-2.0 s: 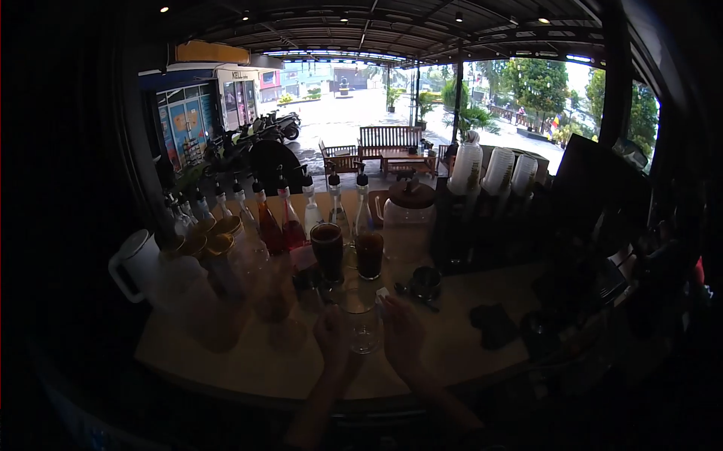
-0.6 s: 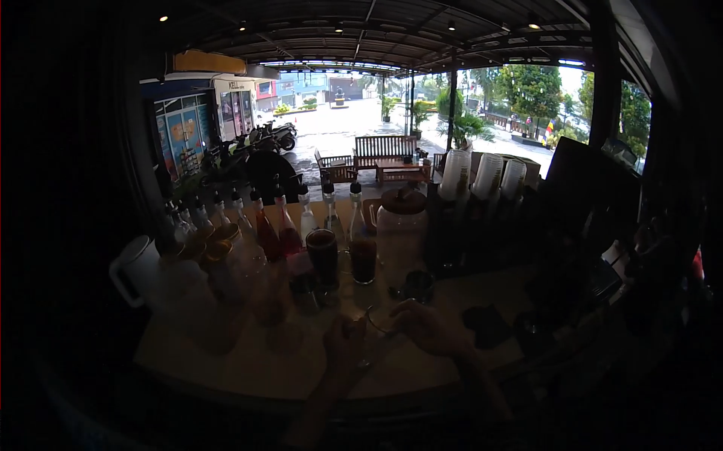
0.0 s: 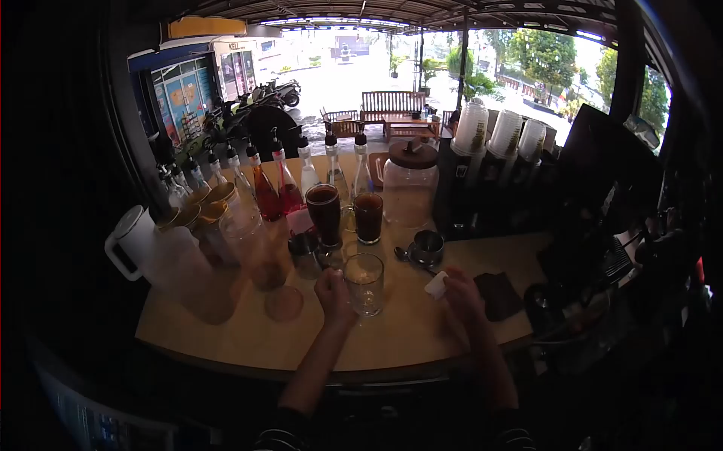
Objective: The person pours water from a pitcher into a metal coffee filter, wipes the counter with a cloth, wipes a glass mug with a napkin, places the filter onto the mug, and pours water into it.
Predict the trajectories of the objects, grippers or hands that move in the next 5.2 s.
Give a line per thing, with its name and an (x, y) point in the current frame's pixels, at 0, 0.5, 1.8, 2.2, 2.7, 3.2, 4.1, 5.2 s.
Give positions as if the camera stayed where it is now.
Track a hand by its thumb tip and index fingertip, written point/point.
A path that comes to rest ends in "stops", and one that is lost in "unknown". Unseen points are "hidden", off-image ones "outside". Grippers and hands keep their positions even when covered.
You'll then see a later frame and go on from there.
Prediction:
clear glass mug: (365, 284) (362, 279) (377, 278) (377, 278) (378, 278) (379, 278) (371, 294) (376, 297)
white paper napkin: (436, 285) (429, 282) hidden hidden (470, 261) stops
metal coffee filter: (427, 249) (427, 249) (432, 243) (434, 245) (431, 248) (436, 242) (380, 259) (379, 262)
left hand: (338, 272)/(339, 283) (334, 271)/(337, 287) (348, 273)/(349, 286) (349, 274)/(350, 285) (348, 273)/(350, 284) (347, 275)/(348, 281) (340, 276)/(345, 288) (317, 270)/(310, 266)
right hand: (449, 277)/(449, 267) (438, 274)/(441, 270) (435, 252)/(438, 237) (436, 257)/(445, 222) (427, 267)/(438, 224) (429, 257)/(446, 216) (384, 284)/(392, 218) (413, 275)/(416, 284)

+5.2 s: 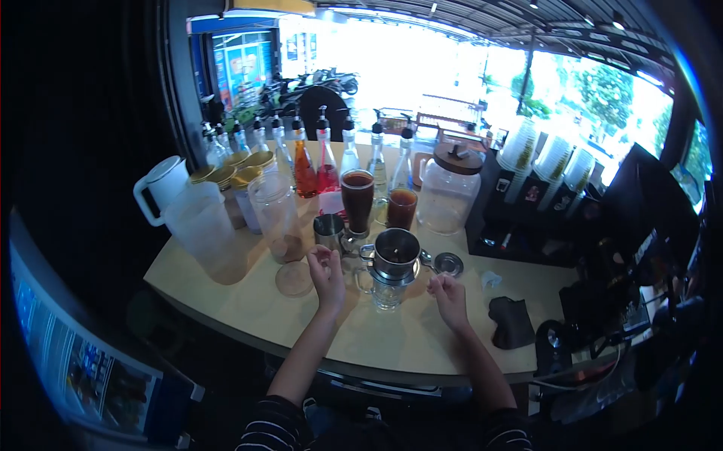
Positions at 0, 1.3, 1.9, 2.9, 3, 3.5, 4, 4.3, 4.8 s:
small steel pitcher: (329, 233) (322, 308) (418, 292) (437, 230) (435, 228) (435, 224) (442, 220) (447, 220) (449, 216)
left hand: (335, 253)/(330, 247) (351, 322)/(300, 291) (440, 315)/(392, 270) (395, 283)/(396, 241) stops
right hand: (431, 280)/(432, 291) (381, 332)/(381, 318) (450, 301)/(448, 302) (458, 219)/(468, 223) (455, 214)/(465, 218) (449, 211)/(462, 213) (454, 206)/(467, 206) (462, 206)/(472, 207) (465, 199)/(477, 203)

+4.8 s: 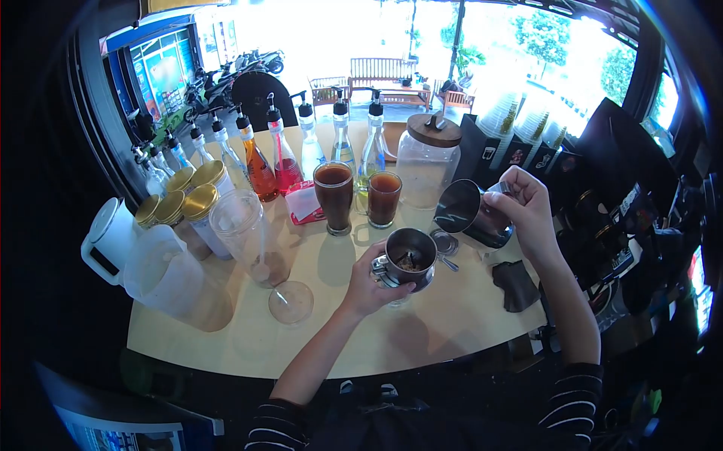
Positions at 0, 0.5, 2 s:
small steel pitcher: (472, 213) (466, 206) (483, 262)
right hand: (488, 193)/(501, 195) (483, 190)/(496, 190) (508, 257)/(510, 263)

